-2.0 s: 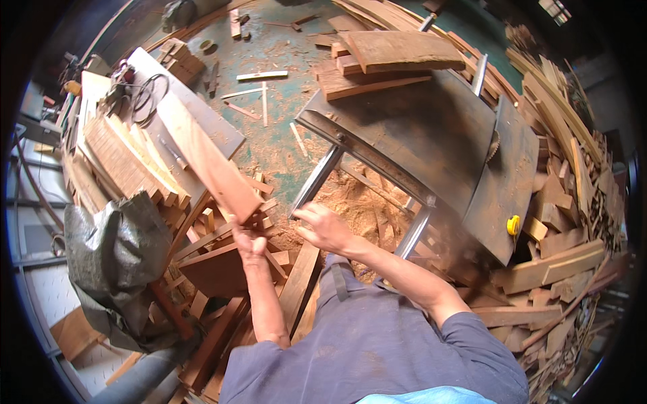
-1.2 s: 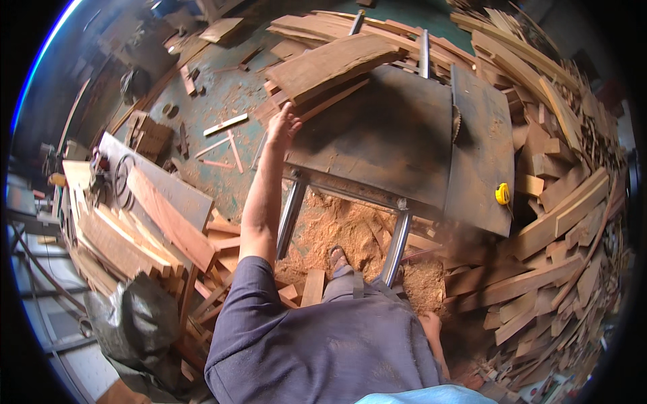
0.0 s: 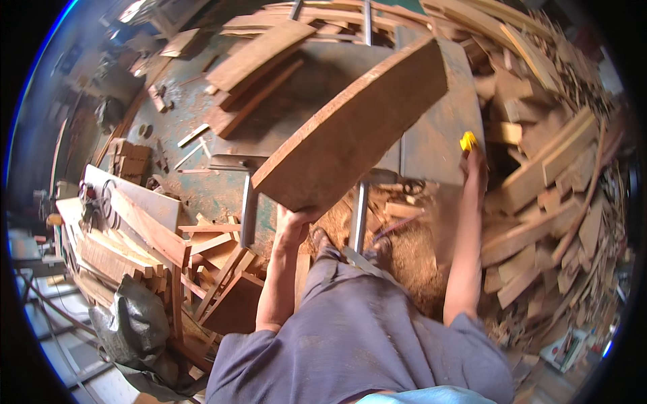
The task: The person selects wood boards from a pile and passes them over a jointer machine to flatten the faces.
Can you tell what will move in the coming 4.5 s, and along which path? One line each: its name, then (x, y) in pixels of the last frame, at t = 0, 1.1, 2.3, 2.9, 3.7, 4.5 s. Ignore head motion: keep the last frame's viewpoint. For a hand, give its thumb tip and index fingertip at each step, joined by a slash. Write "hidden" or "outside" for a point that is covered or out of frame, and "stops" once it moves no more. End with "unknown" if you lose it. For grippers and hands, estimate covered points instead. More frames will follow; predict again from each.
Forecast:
wide brown wooden board: (352, 126) (447, 263) (508, 359) (511, 368) (515, 376) (522, 374)
left hand: (317, 212)/(308, 181) (374, 240)/(383, 226) (505, 346)/(495, 347) (509, 358)/(498, 357) (462, 270)/(458, 266) (470, 283)/(468, 280)
right hand: (474, 152)/(470, 147) (479, 302)/(512, 290) (482, 379)/(479, 375) (488, 380)/(485, 381) (488, 375)/(495, 382) (502, 375)/(508, 381)

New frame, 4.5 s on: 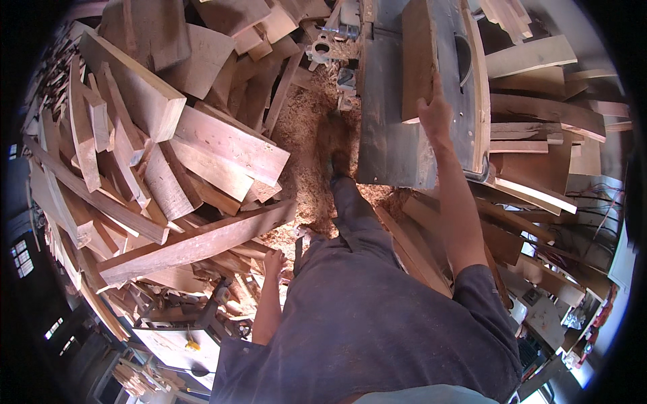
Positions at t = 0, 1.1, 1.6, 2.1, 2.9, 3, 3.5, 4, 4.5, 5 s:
wide brown wooden board: (420, 61) (417, 13) outside (417, 33) (415, 61) (415, 46) (409, 3) outside (324, 125) (268, 267)
left hand: (280, 247)/(279, 252) (289, 242)/(288, 246) (301, 230)/(293, 233) (289, 245)/(285, 248) (286, 238)/(278, 234) (289, 239)/(280, 237) (301, 226)/(296, 227) (307, 212)/(305, 216) (271, 184)/(287, 170) (237, 272)/(253, 232)
right hand: (423, 99)/(438, 72) (423, 26)/(432, 5) (419, 6)/outside (422, 69)/(433, 43) (420, 111)/(433, 82) (421, 90)/(434, 63) (418, 21)/(425, 1) (417, 2)/outside (407, 113)/(383, 107) (325, 279)/(315, 268)

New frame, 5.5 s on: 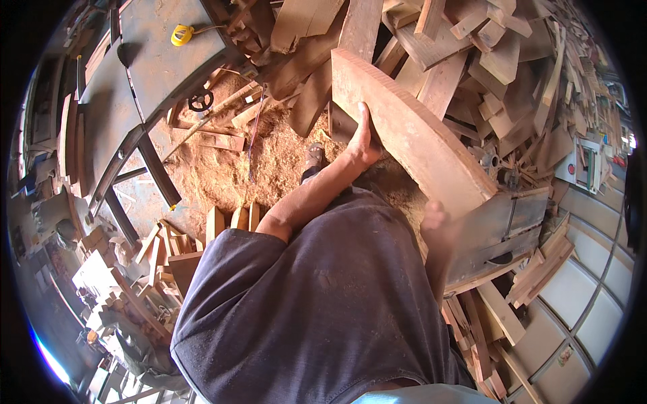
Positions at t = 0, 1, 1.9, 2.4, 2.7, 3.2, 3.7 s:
wide brown wooden board: (406, 131) (385, 120) (366, 143) (363, 144) (361, 141) (356, 142) (340, 140)
left hand: (361, 101)/(390, 106) (343, 115)/(346, 106) (330, 144)/(360, 128) (331, 148)/(352, 137) (347, 134)/(374, 138) (352, 136)/(375, 140) (338, 142)/(359, 143)
right hand: (457, 198)/(441, 188) (453, 179)/(455, 170) (353, 169)/(380, 145) (347, 174)/(374, 143) (355, 168)/(372, 140) (373, 161)/(368, 149) (358, 178)/(353, 161)

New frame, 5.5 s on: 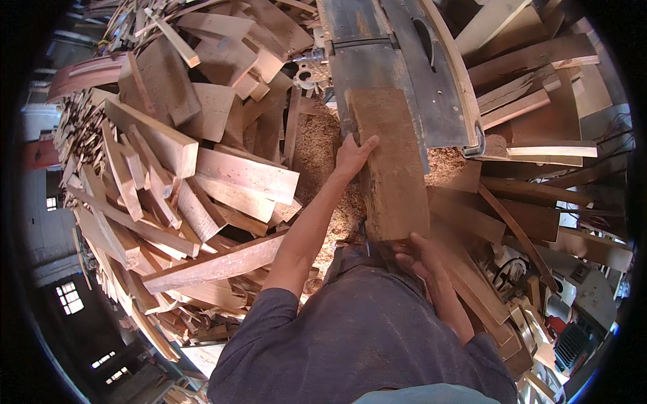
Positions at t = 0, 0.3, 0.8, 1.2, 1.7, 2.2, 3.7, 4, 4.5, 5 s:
wide brown wooden board: (390, 164) (378, 133) (375, 112) (371, 92) (367, 81) (366, 70) (361, 45) (362, 40) (364, 29) (364, 19)
left hand: (375, 141)/(354, 135) (395, 119)/(377, 102) (393, 94)/(374, 81) (390, 74)/(370, 63) (387, 62)/(368, 51) (384, 52)/(365, 43) (379, 31)/(361, 22) (377, 25)/(361, 16) (375, 11)/(358, 4) outside
right hand: (411, 233)/(403, 232) (390, 200)/(384, 204) (401, 178)/(392, 192) (398, 156)/(391, 169) (398, 142)/(391, 156) (396, 127)/(389, 141) (363, 77)/(368, 63) (362, 67)/(367, 54) (359, 49)/(363, 38) (357, 30)/(361, 21)

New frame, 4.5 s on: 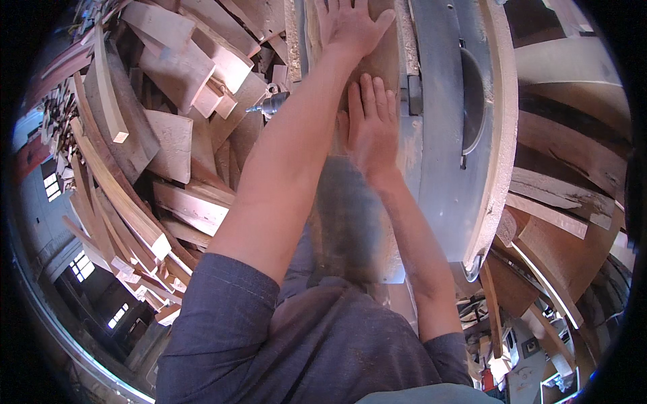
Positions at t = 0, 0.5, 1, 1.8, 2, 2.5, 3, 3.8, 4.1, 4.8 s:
wide brown wooden board: (362, 59) (366, 30) (361, 10) (265, 118) (283, 176) (347, 311) (348, 315) (352, 227) (355, 224) (355, 181)
left hand: (391, 14)/outside outside outside (251, 153)/(259, 138) (276, 201)/(310, 187) (374, 270)/(397, 280) (359, 285)/(391, 291) (386, 193)/(375, 176) (383, 181)/(369, 163) (379, 119)/(362, 104)
right hand: (345, 111)/(356, 86) (348, 64)/(358, 41) (357, 30)/(379, 4) (282, 185)/(293, 153) (299, 283)/(312, 245) (339, 359)/(334, 359) (354, 362)/(360, 368) (360, 281)/(363, 270) (372, 281)/(361, 284) (378, 253)/(367, 262)

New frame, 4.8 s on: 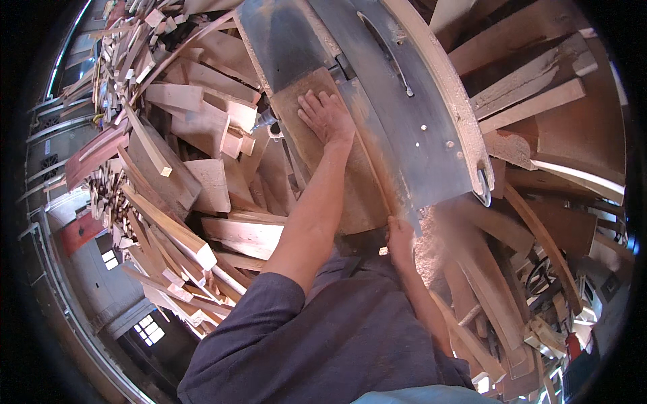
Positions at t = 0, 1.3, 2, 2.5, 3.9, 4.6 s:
wide brown wooden board: (339, 151) (319, 107) (307, 77) (301, 56) (253, 44) (280, 112)
left hand: (334, 97)/(321, 93) (315, 51)/(306, 50) (307, 27)/(296, 23) (297, 8)/(291, 8) (249, 74)/(249, 75) (282, 138)/(305, 135)
right hand: (392, 217)/(387, 231) (380, 166)/(376, 182) (320, 138)/(324, 113) (307, 115)/(313, 87) (262, 96)/(257, 71) (349, 122)/(357, 85)

